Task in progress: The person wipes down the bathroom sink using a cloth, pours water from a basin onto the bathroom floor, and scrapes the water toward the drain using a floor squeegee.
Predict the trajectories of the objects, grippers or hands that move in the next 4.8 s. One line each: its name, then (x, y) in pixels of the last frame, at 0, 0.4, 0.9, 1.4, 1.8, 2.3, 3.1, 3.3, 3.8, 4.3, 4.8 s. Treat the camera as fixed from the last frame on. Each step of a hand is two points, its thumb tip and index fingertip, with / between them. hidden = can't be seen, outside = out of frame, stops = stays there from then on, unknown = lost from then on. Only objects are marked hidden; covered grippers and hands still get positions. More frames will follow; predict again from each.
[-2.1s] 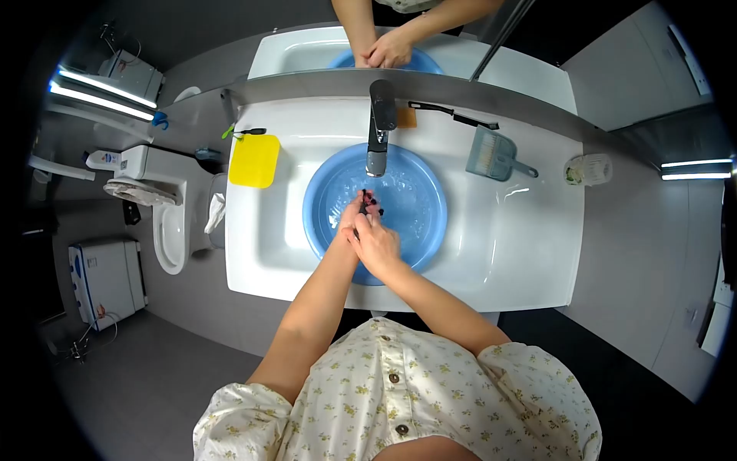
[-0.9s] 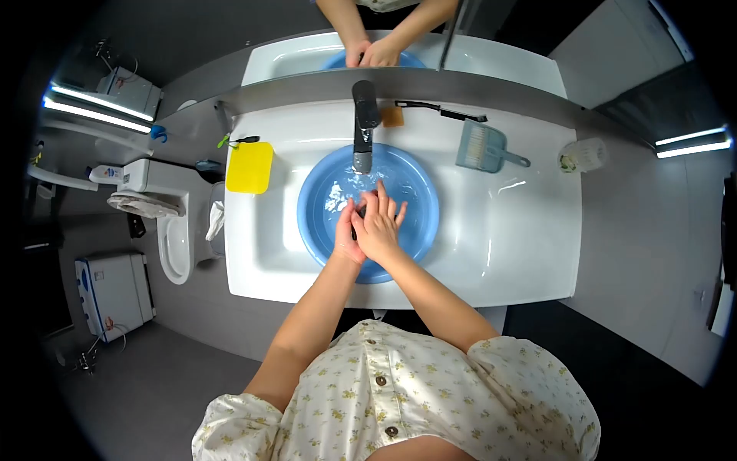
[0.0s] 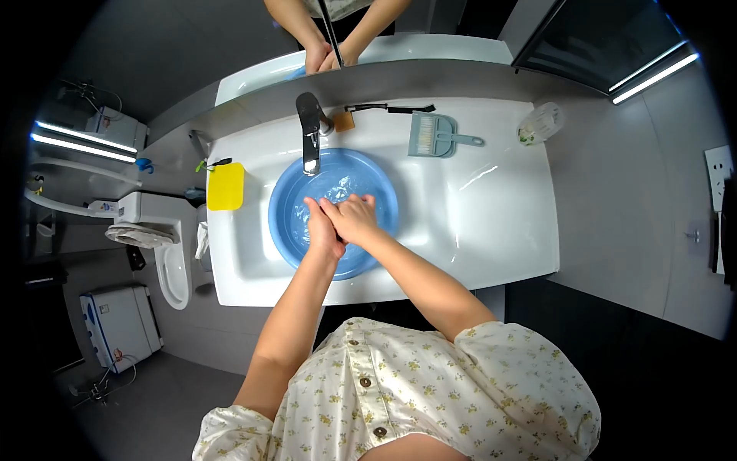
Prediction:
pink and black cloth: hidden hidden (386, 239) (514, 220) (533, 173) (518, 122) (544, 213) (543, 246) (470, 241) (489, 169) (466, 147)
clear plastic bottle: (540, 123) (540, 123) (540, 123) (540, 123) (540, 121) (491, 96) (535, 116) stops
gray-blue dustpan and brush set: (435, 135) (435, 135) (435, 135) (435, 135) (435, 135) (435, 135) (435, 135) (435, 135) (435, 135) (436, 136) (377, 121)
left hand: (307, 198)/(339, 203) (314, 217)/(333, 217) (375, 240)/(368, 233) (504, 204)/(493, 186) (554, 144)/(536, 108) (516, 110)/(492, 83) (547, 136)/(534, 107) (548, 136)/(526, 99) (498, 180)/(485, 163) (462, 150)/(466, 130) (400, 114)/(393, 110)
right hand: (324, 205)/(335, 223) (320, 226)/(330, 234) (404, 237)/(405, 229) (489, 214)/(519, 210) (511, 178)/(543, 157) (496, 131)/(515, 105) (524, 225)/(551, 196) (523, 252)/(555, 233) (444, 259)/(470, 226) (463, 185)/(492, 149) unknown

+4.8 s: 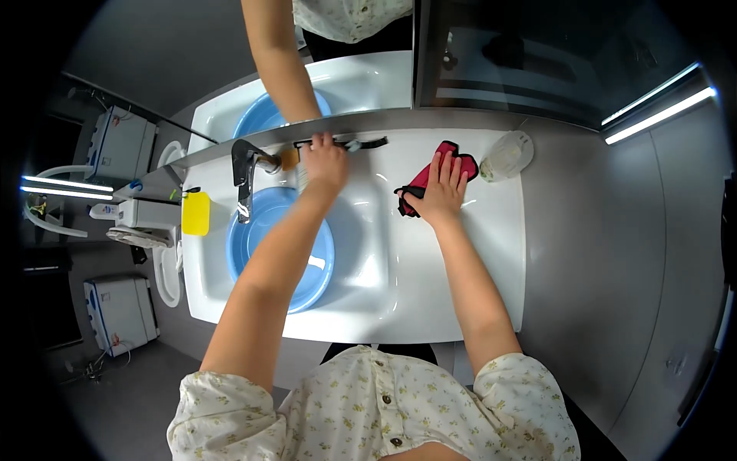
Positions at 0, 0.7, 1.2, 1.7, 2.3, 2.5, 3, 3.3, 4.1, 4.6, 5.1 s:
pink and black cloth: (411, 192) (377, 156) (349, 178) (406, 256) (385, 256) (381, 313) (259, 326) (229, 300) (191, 293) (185, 258) (188, 195)
gray-blue dustpan and brush set: (321, 159) (292, 159) (303, 154) (336, 159) stops
long black brush: (343, 144) (338, 142) (344, 147) (383, 137) (376, 135) stops
yellow plastic board: (196, 213) (196, 213) (196, 213) (196, 213) (196, 213) (196, 213) (196, 213) (196, 213) (193, 215) (206, 213) (204, 197)
small black and green brush: (188, 191) (188, 191) (188, 191) (188, 191) (188, 191) (188, 191) (188, 191) (188, 191) (188, 191) (186, 193) (203, 203)
left hand: (337, 155)/(333, 150) (313, 144)/(312, 136) (320, 149)/(321, 130) (374, 160)/(365, 133) (329, 240)/(317, 217) (298, 273)/(285, 254) (225, 314)/(224, 305) (195, 317)/(199, 310) (211, 296)/(192, 282) (201, 274)/(187, 250) (202, 210)/(194, 186)

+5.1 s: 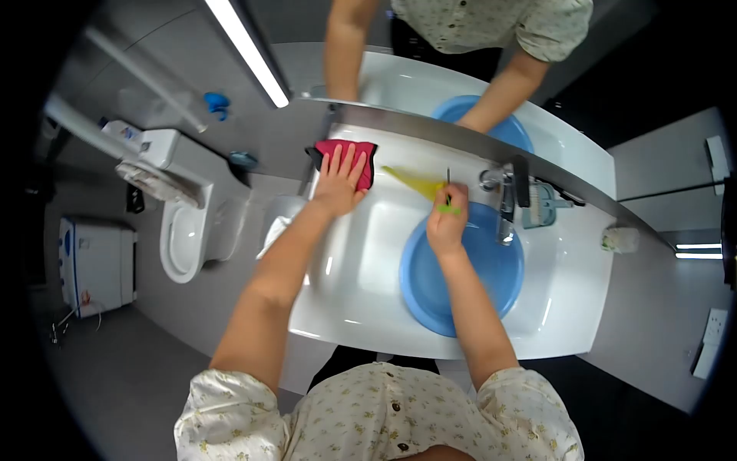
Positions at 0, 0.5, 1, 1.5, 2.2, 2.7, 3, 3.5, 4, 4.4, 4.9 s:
pink and black cloth: (344, 163) (463, 170) (356, 175) (329, 245) (333, 266) (466, 279) (475, 259) (458, 272) (481, 275) (485, 282) (485, 287)
yellow plastic board: (417, 184) (457, 213) (403, 193) (364, 167) stops
small black and green brush: (448, 199) (493, 236) (426, 178) (359, 145) (360, 134) (372, 136) stops
left hand: (365, 191)/(363, 155) (460, 199)/(476, 178) (360, 217)/(368, 194) (352, 291)/(352, 273) (359, 296)/(367, 280) (467, 276)/(471, 260) (460, 283)/(468, 260) (447, 263)/(445, 262) (465, 267)/(484, 259) (490, 274)/(498, 267) (484, 262)/(489, 271)
right hand: (440, 193)/(443, 190) (483, 221)/(490, 220) (419, 171)/(415, 162) (357, 151)/(353, 138) (367, 156)/(362, 146) (484, 281)/(482, 268) (474, 280)/(477, 268) (474, 293)/(477, 286) (472, 297)/(481, 271) (490, 274)/(498, 251) (491, 284)/(488, 267)

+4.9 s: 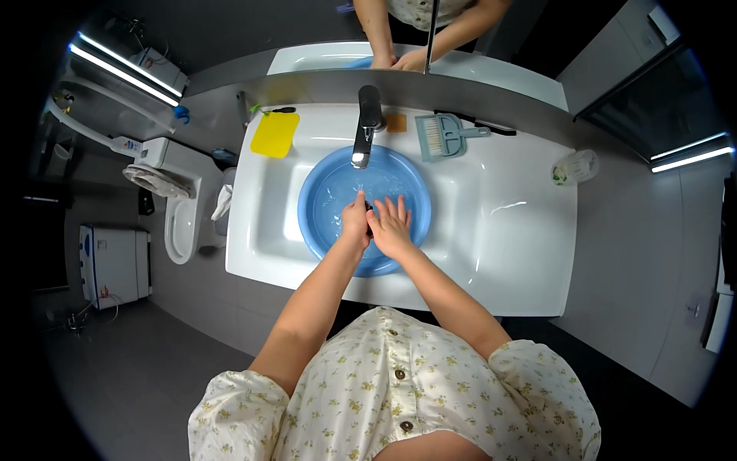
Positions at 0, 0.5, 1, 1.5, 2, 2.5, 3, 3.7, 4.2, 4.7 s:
pink and black cloth: (368, 219) (390, 218) (419, 212) (408, 213) (332, 232) (280, 234) (457, 263) (363, 261) (309, 255) (271, 190)
blue plastic basin: (365, 211) (365, 211) (364, 210) (346, 219) (276, 258) (245, 266) (248, 262) (246, 264) stops
left hand: (362, 193)/(370, 202) (380, 198)/(387, 199) (312, 224)/(300, 224) (293, 239)/(292, 228) (240, 293)/(235, 282) (224, 314)/(220, 307) (224, 308)/(221, 302) (223, 306)/(206, 299) (227, 308)/(214, 301) (226, 305)/(215, 299)
right hand: (368, 213)/(377, 201) (386, 213)/(390, 206) (421, 201)/(426, 201) (416, 200)/(412, 200) (342, 218)/(333, 217) (292, 220)/(284, 222) (450, 263)/(451, 256) (364, 267)/(363, 261) (296, 248)/(295, 253) (268, 220)/(265, 196)

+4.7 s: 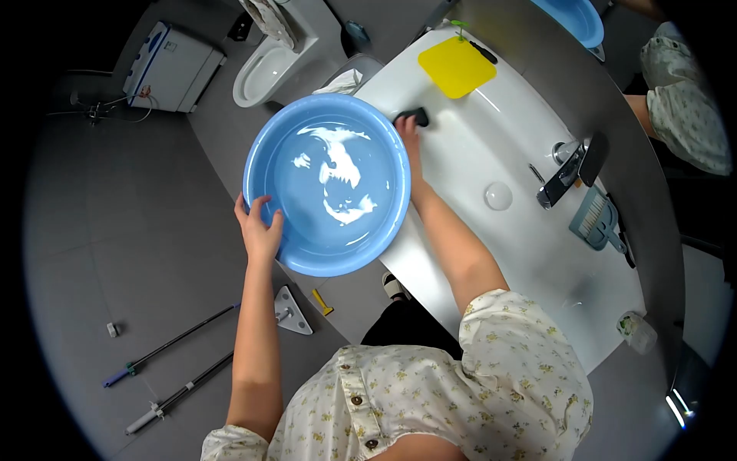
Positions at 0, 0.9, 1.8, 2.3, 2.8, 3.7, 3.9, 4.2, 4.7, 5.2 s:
pink and black cloth: (411, 119) (446, 150) (455, 161) (498, 272) (557, 263) (487, 121) (541, 172) (553, 218) (513, 175) (490, 170)
blue plastic basin: (327, 184) (327, 184) (334, 195) (332, 201) (331, 198) (333, 189) (333, 191) (334, 193) (332, 189) (333, 187)
left hand: (275, 212)/(266, 196) (280, 213)/(268, 199) (379, 246)/(383, 222) (385, 245)/(386, 223) stops
right hand: (384, 147)/(400, 120) (439, 164)/(468, 138) (442, 177)/(473, 151) (504, 294)/(513, 273) (565, 268)/(567, 266) (471, 146)/(482, 120) (525, 197)/(547, 180) (539, 235)/(557, 221) (505, 155)/(520, 174) (491, 173)/(499, 174)

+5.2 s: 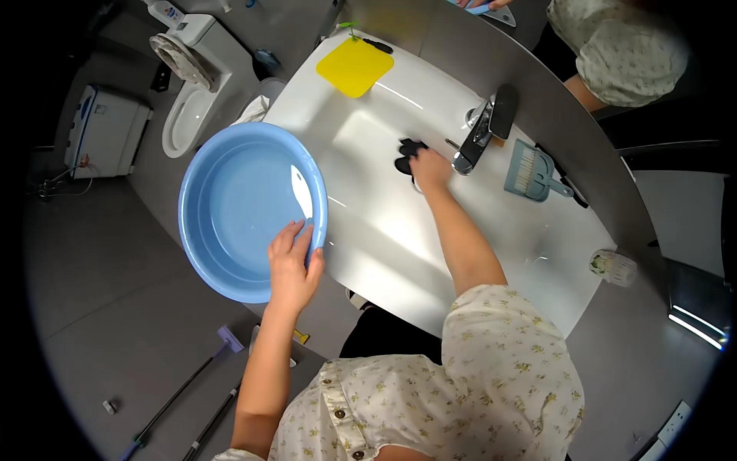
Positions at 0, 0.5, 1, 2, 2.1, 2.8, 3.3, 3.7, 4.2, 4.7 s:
pink and black cloth: (411, 157) (455, 218) (437, 207) (259, 202) (257, 204) (201, 225) (236, 213) (251, 196) (247, 213) (230, 221)
left hand: (316, 252)/(310, 228) (314, 253)/(308, 229) (324, 243)/(315, 220) (246, 214)/(234, 202) (252, 230)/(241, 207) (166, 226)/(173, 218) (207, 233)/(211, 224) (258, 242)/(255, 213) (239, 227)/(234, 197) (224, 206)/(217, 201)
right hand: (413, 159)/(421, 158) (451, 228)/(461, 224) (440, 217)/(439, 209) (277, 217)/(275, 195) (285, 228)/(280, 211) (227, 203)/(232, 192) (281, 213)/(276, 202) (282, 213)/(283, 194) (259, 230)/(255, 214) (234, 252)/(236, 240)

